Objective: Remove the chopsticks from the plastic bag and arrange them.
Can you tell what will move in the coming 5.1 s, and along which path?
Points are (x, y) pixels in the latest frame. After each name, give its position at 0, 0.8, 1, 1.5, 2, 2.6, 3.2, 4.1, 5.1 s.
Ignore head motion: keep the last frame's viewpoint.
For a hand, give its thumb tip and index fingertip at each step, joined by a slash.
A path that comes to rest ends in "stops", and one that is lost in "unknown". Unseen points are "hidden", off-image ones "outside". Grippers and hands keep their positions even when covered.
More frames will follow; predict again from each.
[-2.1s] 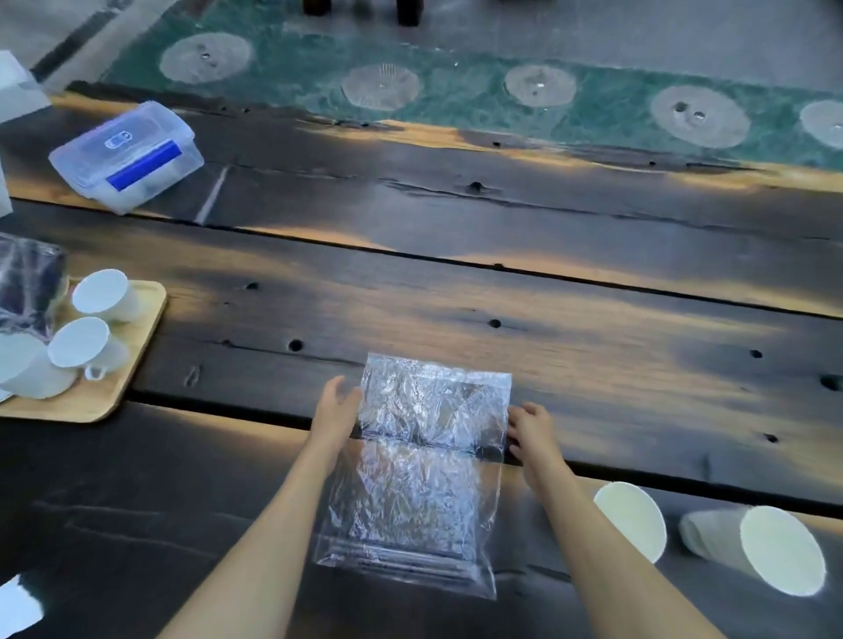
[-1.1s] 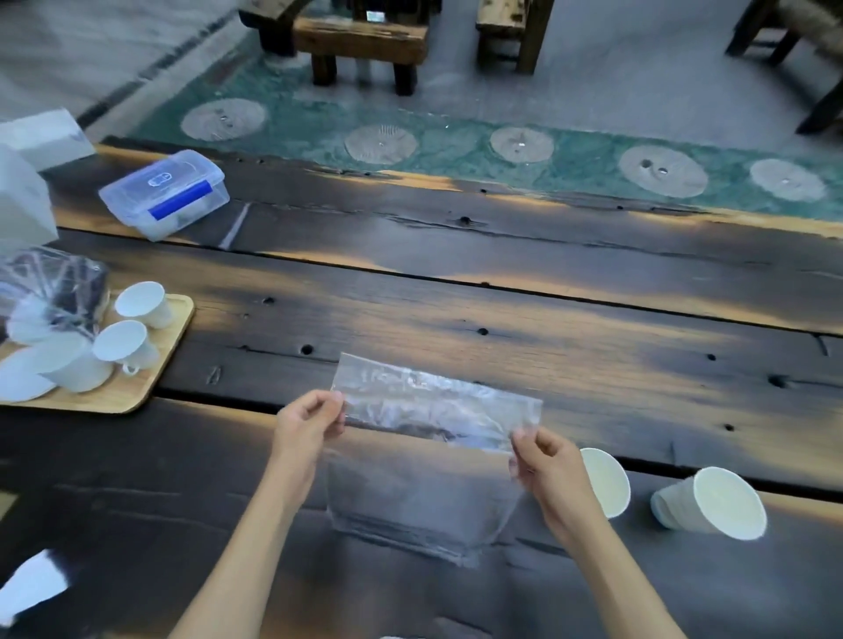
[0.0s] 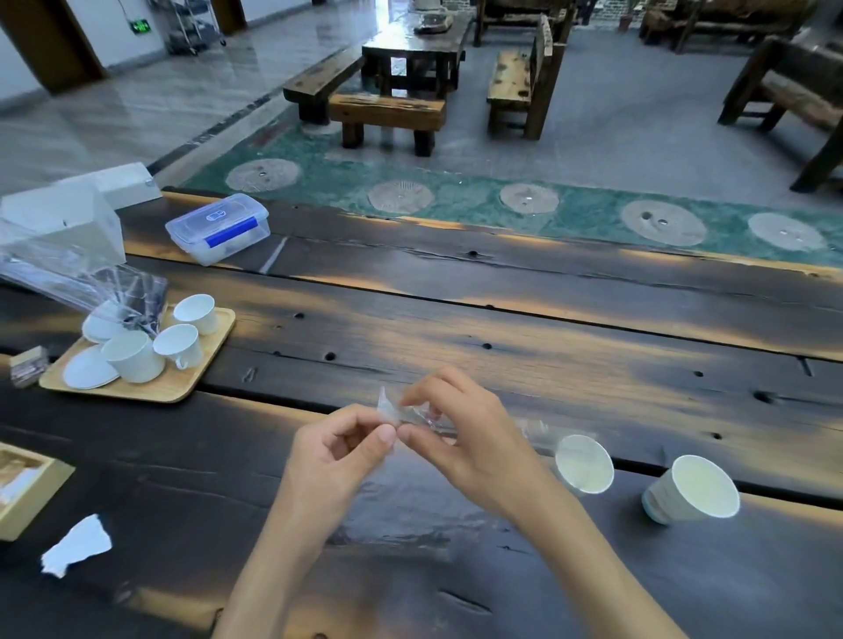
clear plastic bag: (428, 474) (448, 515) (455, 520) (458, 513) (480, 466) (522, 480) (468, 447) (483, 481) (599, 526)
bunch of black chopsticks: hidden hidden hidden hidden hidden (377, 530) (340, 487) (356, 505) (426, 486)
bunch of clear-wrapped chopsticks: hidden hidden hidden hidden hidden (374, 526) (338, 484) (355, 498) (418, 478)
left hand: (395, 427)/(404, 430) (416, 440)/(414, 454) (382, 419)/(388, 437) (377, 413)/(383, 427) (375, 466)/(404, 474) (404, 535)/(409, 490) (355, 463)/(359, 453) (372, 480)/(382, 483) (446, 468)/(435, 441)
right hand: (399, 424)/(401, 405) (428, 402)/(437, 426) (465, 447)/(470, 447) (469, 476)/(467, 455) (457, 366)/(457, 373) (607, 343)/(593, 369) (623, 369)/(604, 358) (604, 400)/(611, 416) (482, 501)/(464, 458)

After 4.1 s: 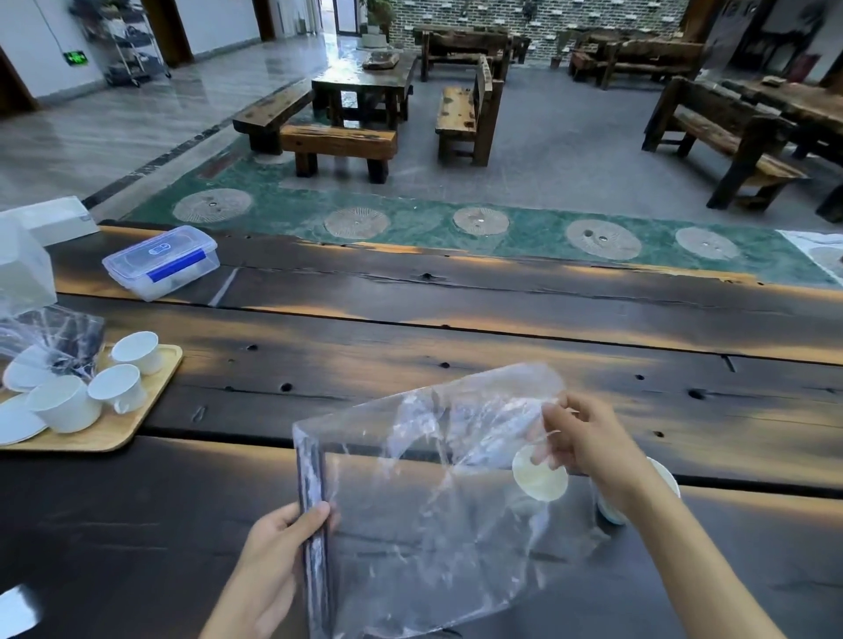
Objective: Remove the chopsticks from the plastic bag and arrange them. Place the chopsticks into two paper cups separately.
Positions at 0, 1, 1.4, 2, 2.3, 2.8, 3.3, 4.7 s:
clear plastic bag: (441, 501) (549, 532) (531, 554) (521, 541) (437, 527) (297, 518) (298, 506) (298, 506)
bunch of black chopsticks: (314, 540) (381, 512) (421, 515) (435, 504) (457, 497) (499, 461) (461, 528) (439, 523)
bunch of clear-wrapped chopsticks: (312, 534) (372, 504) (418, 510) (432, 500) (454, 491) (494, 454) (459, 526) (452, 524)
left hand: (328, 512)/(338, 514) (398, 490)/(388, 464) (411, 479)/(419, 492) (403, 483)/(412, 485) (335, 502)/(348, 509) (258, 576)/(261, 584) (318, 605)/outside (421, 525)/(417, 537)
right hand: (545, 409)/(552, 423) (433, 519)/(415, 479) (400, 483)/(404, 480) (428, 452)/(403, 472) (462, 456)/(441, 475) (498, 411)/(498, 423) (454, 505)/(454, 494) (484, 537)/(476, 542)

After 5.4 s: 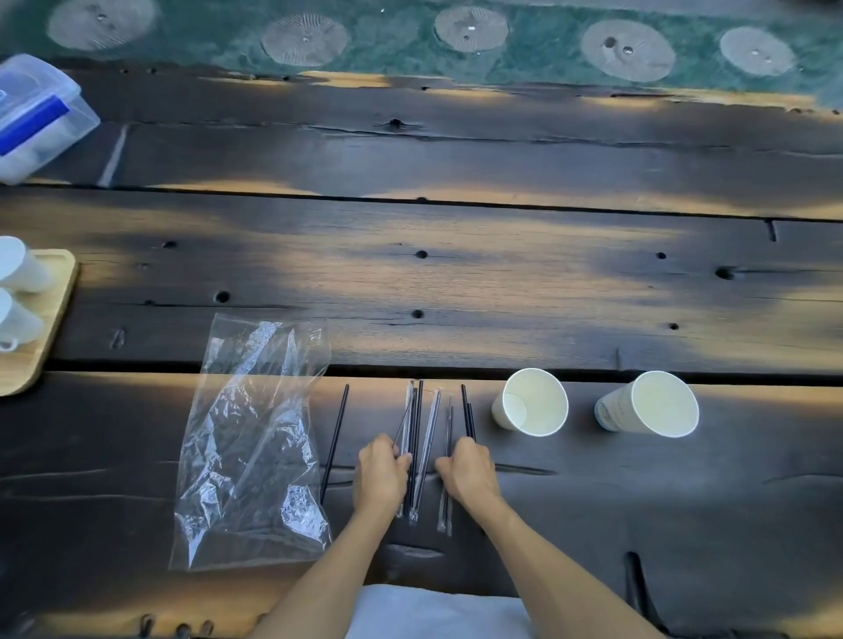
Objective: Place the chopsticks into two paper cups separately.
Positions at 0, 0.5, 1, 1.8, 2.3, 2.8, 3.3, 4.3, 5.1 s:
bunch of black chopsticks: (415, 448) (413, 443) (413, 443) (413, 443) (413, 443) (413, 443) (413, 443) (415, 448) (404, 472)
bunch of clear-wrapped chopsticks: (427, 455) (431, 450) (429, 447) (483, 397) (567, 443) (741, 395) (663, 399) (685, 399) (685, 399)
left hand: (403, 451)/(397, 460) (386, 462)/(383, 460) (393, 437)/(400, 445) (449, 466)/(465, 487) (546, 504)/(548, 530) (494, 485)/(508, 493) (446, 484)/(459, 484) (403, 445)/(399, 435) (414, 446)/(422, 462)
right hand: (445, 463)/(453, 470) (439, 441)/(440, 445) (430, 442)/(440, 441) (480, 399)/(477, 400) (591, 481)/(593, 466) (779, 401)/(783, 400) (728, 390)/(728, 379) (437, 446)/(429, 445) (406, 433)/(395, 431)

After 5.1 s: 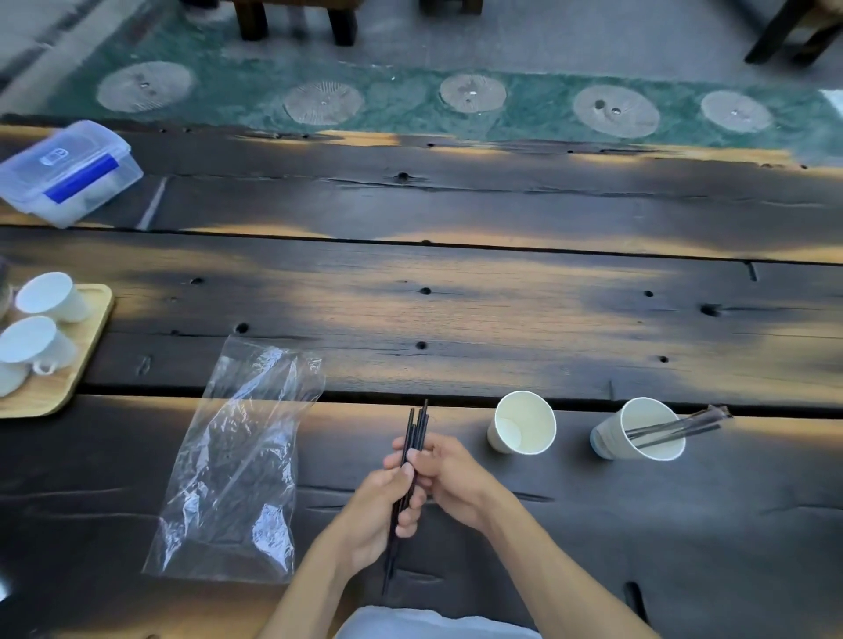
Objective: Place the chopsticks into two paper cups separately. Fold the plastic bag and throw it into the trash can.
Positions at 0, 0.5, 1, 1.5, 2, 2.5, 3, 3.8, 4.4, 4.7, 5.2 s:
clear plastic bag: (240, 464) (240, 464) (240, 464) (240, 464) (240, 464) (246, 456) (308, 475) (319, 477) (326, 467) (353, 461) (378, 467)
bunch of black chopsticks: (406, 490) (443, 455) (567, 431) (554, 411) (544, 420) stops
left hand: (415, 464)/(422, 480) (416, 476)/(428, 494) (430, 489)/(445, 504) (399, 500)/(416, 512) (332, 536)/(349, 543) (277, 552)/(286, 555) (322, 589)/(323, 585) (324, 620)/(319, 618) (379, 587)/(375, 585) (319, 565)/(331, 565) (262, 531)/(257, 561)
right hand: (408, 452)/(398, 450) (438, 443)/(437, 432) (580, 421)/(579, 417) (558, 408)/(551, 398) (587, 382)/(584, 346) (331, 508)/(329, 500) (366, 498)/(361, 503) (399, 419)/(399, 426) (382, 524)/(402, 527) (424, 524)/(426, 519) (445, 469)/(444, 460)

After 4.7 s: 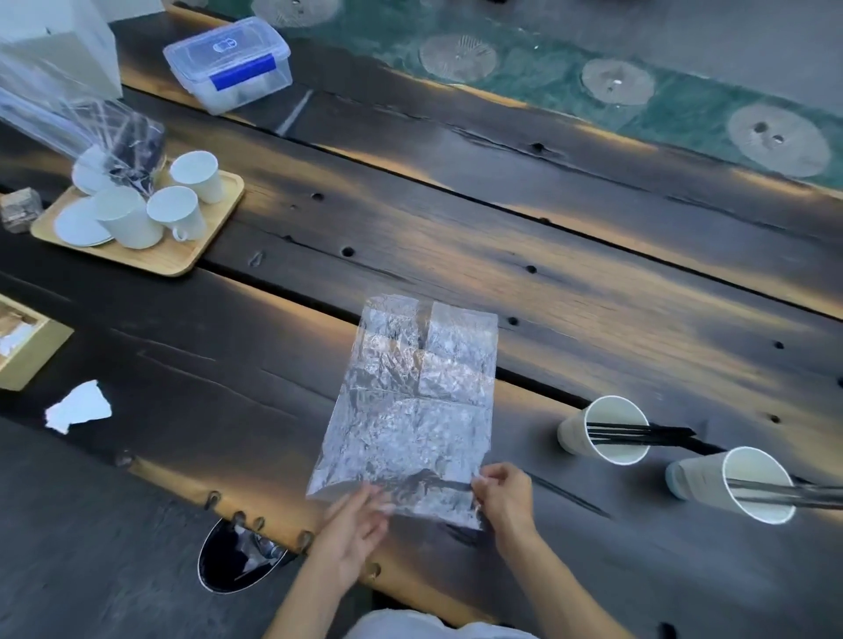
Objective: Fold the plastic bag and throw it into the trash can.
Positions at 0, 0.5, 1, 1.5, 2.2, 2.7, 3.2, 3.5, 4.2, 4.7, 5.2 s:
clear plastic bag: (415, 408) (440, 417) (441, 412) (439, 410) (428, 427) (430, 429) (433, 435) (436, 436) (437, 432) (414, 437) (417, 438)
left hand: (374, 488)/(382, 492) (328, 440)/(318, 464) (385, 335)/(379, 315) (378, 316)/(384, 310) (318, 438)/(335, 424) (390, 466)/(406, 468) (372, 454)/(382, 446) (398, 448)/(435, 406) (447, 460)/(449, 405) (361, 413)/(371, 392) (419, 403)/(430, 396)
right hand: (475, 489)/(479, 485) (513, 446)/(513, 437) (523, 374)/(520, 375) (522, 356)/(519, 346) (519, 449)/(507, 446) (443, 467)/(434, 469) (526, 470)/(512, 468) (513, 448)/(518, 452) (495, 431)/(490, 405) (408, 441)/(413, 425) (452, 436)/(446, 426)

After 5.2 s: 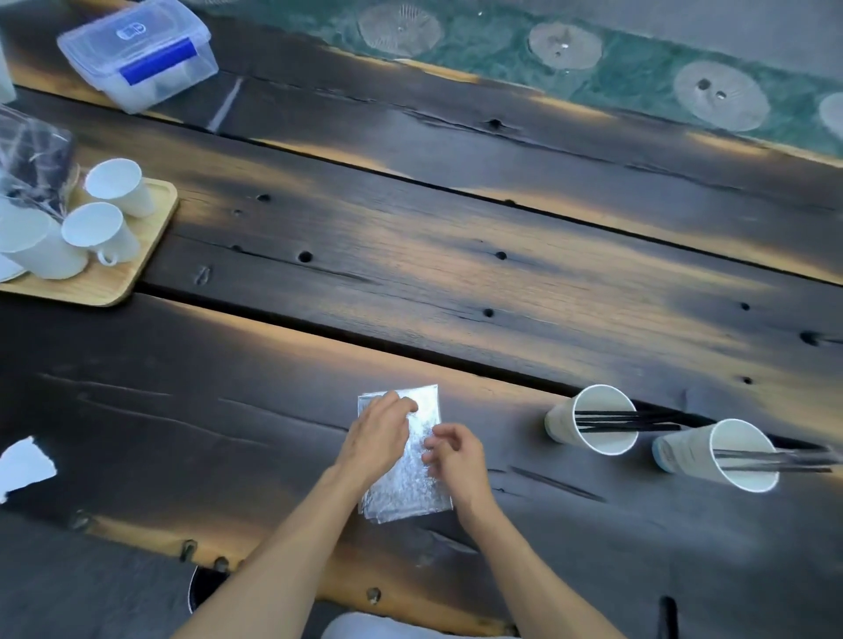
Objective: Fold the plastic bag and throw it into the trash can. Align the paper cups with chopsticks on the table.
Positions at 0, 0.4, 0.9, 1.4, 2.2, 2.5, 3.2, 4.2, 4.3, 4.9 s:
clear plastic bag: (403, 455) (401, 456) (403, 456) (420, 445) (314, 556) outside (226, 633) (211, 606) (215, 601) (215, 601)
left hand: (401, 415)/(412, 404) (389, 397)/(390, 398) (382, 394)/(383, 394) (381, 407)/(374, 361) outside outside outside outside outside outside
right hand: (439, 446)/(432, 436) (469, 479)/(455, 470) (436, 461)/(441, 464) (446, 451)/(451, 444) (371, 585)/(361, 567) outside (249, 630)/(242, 632) (206, 599)/(205, 590) (159, 620)/(164, 589) outside

